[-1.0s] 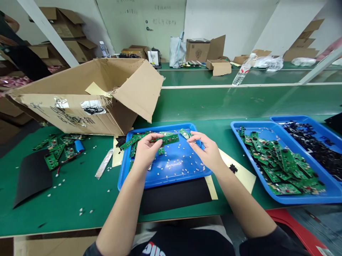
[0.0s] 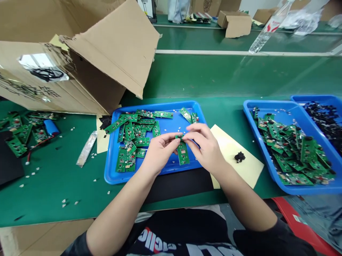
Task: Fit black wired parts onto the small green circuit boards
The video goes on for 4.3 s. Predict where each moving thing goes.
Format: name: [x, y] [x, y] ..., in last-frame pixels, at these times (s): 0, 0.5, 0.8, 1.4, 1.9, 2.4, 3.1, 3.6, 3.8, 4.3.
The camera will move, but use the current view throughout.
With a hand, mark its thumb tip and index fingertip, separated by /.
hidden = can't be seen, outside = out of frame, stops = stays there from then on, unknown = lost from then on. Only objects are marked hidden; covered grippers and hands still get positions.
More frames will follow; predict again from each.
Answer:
thin black strip: [191, 141] [191, 141] [190, 141] [191, 141] [191, 140] [195, 142] [195, 142] [190, 139] [192, 138] [188, 130]
left hand: [182, 141]/[184, 135] [182, 141]/[183, 134] [182, 141]/[184, 135] [182, 140]/[182, 135] [179, 138]/[181, 134] [182, 141]/[184, 135] [182, 139]/[184, 135] [182, 138]/[184, 136] [182, 139]/[185, 138] [188, 144]/[183, 150]
right hand: [187, 139]/[182, 141] [186, 139]/[181, 141] [186, 138]/[181, 141] [185, 138]/[181, 140] [188, 137]/[179, 133] [188, 139]/[185, 137] [188, 139]/[184, 136] [188, 138]/[182, 138] [190, 136]/[184, 134] [193, 138]/[195, 119]

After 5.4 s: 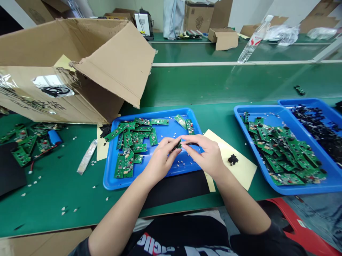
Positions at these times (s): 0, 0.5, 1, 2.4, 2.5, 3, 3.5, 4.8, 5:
small green circuit board: [175, 147] [179, 146] [176, 145] [178, 148] [179, 151] [178, 148] [174, 146] [177, 153] [178, 160]
thin black strip: [189, 144] [186, 153] [183, 149] [183, 144] [183, 146] [192, 150] [183, 149] [180, 148] hidden
left hand: [179, 150]/[185, 139] [178, 151]/[184, 139] [178, 149]/[178, 139] [176, 146]/[183, 147] [178, 148]/[183, 151] [182, 154]/[186, 141] [178, 150]/[177, 141] [179, 152]/[182, 146] [180, 153]/[180, 149]
right hand: [186, 146]/[180, 138] [188, 146]/[180, 144] [186, 151]/[180, 144] [189, 145]/[184, 147] [189, 145]/[184, 148] [217, 127]/[199, 123] [185, 151]/[181, 144] [185, 149]/[180, 151] [203, 136]/[198, 136]

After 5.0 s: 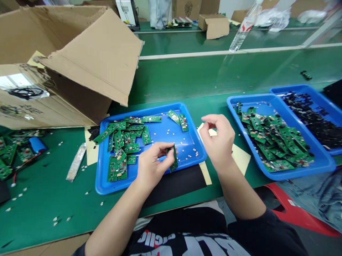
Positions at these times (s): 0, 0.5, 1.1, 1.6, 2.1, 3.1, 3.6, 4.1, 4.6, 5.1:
small green circuit board: [173, 158] [174, 151] [292, 129] hidden hidden hidden hidden hidden hidden hidden
left hand: [174, 151]/[175, 146] [170, 139]/[164, 134] [172, 136]/[171, 133] [175, 143]/[172, 139] [174, 142]/[172, 139] [200, 147]/[197, 144] [241, 148]/[228, 149] [243, 147]/[228, 151] [242, 152]/[235, 153] [229, 144]/[227, 148]
right hand: [197, 131]/[192, 131] [177, 152]/[178, 122] [293, 127]/[318, 114] [294, 122]/[313, 107] [295, 129]/[308, 114] [296, 149]/[290, 130] [235, 170]/[248, 146] [228, 167]/[248, 148] [248, 160]/[250, 146] [234, 149]/[229, 146]

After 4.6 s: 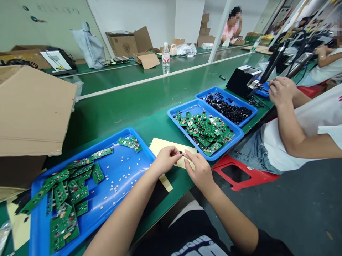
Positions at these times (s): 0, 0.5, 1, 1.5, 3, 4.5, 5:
black rectangular sheet: [154, 201] [154, 201] [154, 201] [154, 201] [156, 226] [143, 240] [138, 237]
left hand: [182, 156]/[178, 158] [178, 152]/[175, 157] [180, 153]/[173, 156] outside outside [72, 220]/[70, 219] outside
right hand: [186, 161]/[183, 149] [182, 154]/[179, 153] [182, 156]/[181, 152] unknown

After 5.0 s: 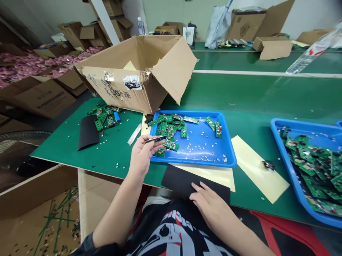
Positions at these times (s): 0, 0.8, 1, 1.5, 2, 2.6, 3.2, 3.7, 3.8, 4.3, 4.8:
small green circuit board: [156, 139] [195, 145] [207, 140] [221, 172] [229, 135] [219, 143] [217, 144] [212, 145] [211, 146] [226, 149] [220, 136]
thin black strip: hidden [218, 161] [233, 147] [302, 181] [239, 142] [234, 140] [228, 138] [221, 136] [220, 137] [242, 155] [231, 137]
black rectangular sheet: [195, 185] [204, 175] stops
left hand: [156, 140]/[152, 140] [196, 144]/[189, 144] [209, 138]/[204, 137] [221, 169]/[221, 168] [228, 139]/[222, 139] [222, 138]/[219, 135] [219, 135]/[215, 138] [217, 135]/[215, 142] [218, 137]/[216, 144] [223, 152]/[233, 147] [218, 143]/[227, 127]
right hand: [200, 200]/[191, 204] [221, 166]/[214, 161] [235, 153]/[229, 147] [329, 166]/[340, 161] [242, 147]/[236, 129] [226, 135]/[221, 139] [223, 134]/[218, 138] [225, 136]/[221, 139] [225, 138]/[221, 137] [276, 118]/[253, 116] [233, 139]/[226, 139]

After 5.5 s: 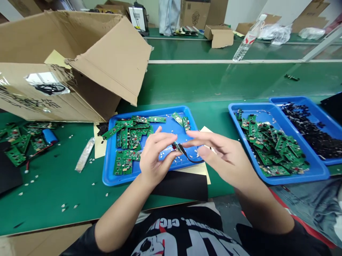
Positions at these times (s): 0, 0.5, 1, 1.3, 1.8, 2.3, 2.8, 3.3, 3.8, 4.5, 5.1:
small green circuit board: [177, 147] [176, 148] [177, 151] [175, 153] [183, 153] [178, 144] [181, 146] [180, 149] [183, 153] [183, 152] [182, 155]
thin black strip: [190, 158] [183, 152] [193, 149] [190, 145] [189, 143] [201, 154] [185, 148] [184, 151] [186, 152] [190, 146] hidden
left hand: [180, 153]/[178, 138] [178, 155]/[175, 144] [175, 151]/[186, 138] [175, 144]/[183, 149] [184, 155]/[192, 155] [179, 149]/[186, 144] [176, 148]/[181, 146] [177, 148]/[180, 147] [183, 155]/[183, 144] [182, 150]/[182, 140] [178, 150]/[179, 146]
right hand: [192, 154]/[185, 137] [185, 156]/[182, 156] [185, 146]/[183, 151] [190, 143]/[185, 148] [189, 149]/[177, 136] [203, 152]/[192, 138] [187, 151]/[185, 152] [187, 152]/[183, 143] [186, 155]/[188, 154] [187, 146]/[183, 147] [197, 138]/[194, 143]

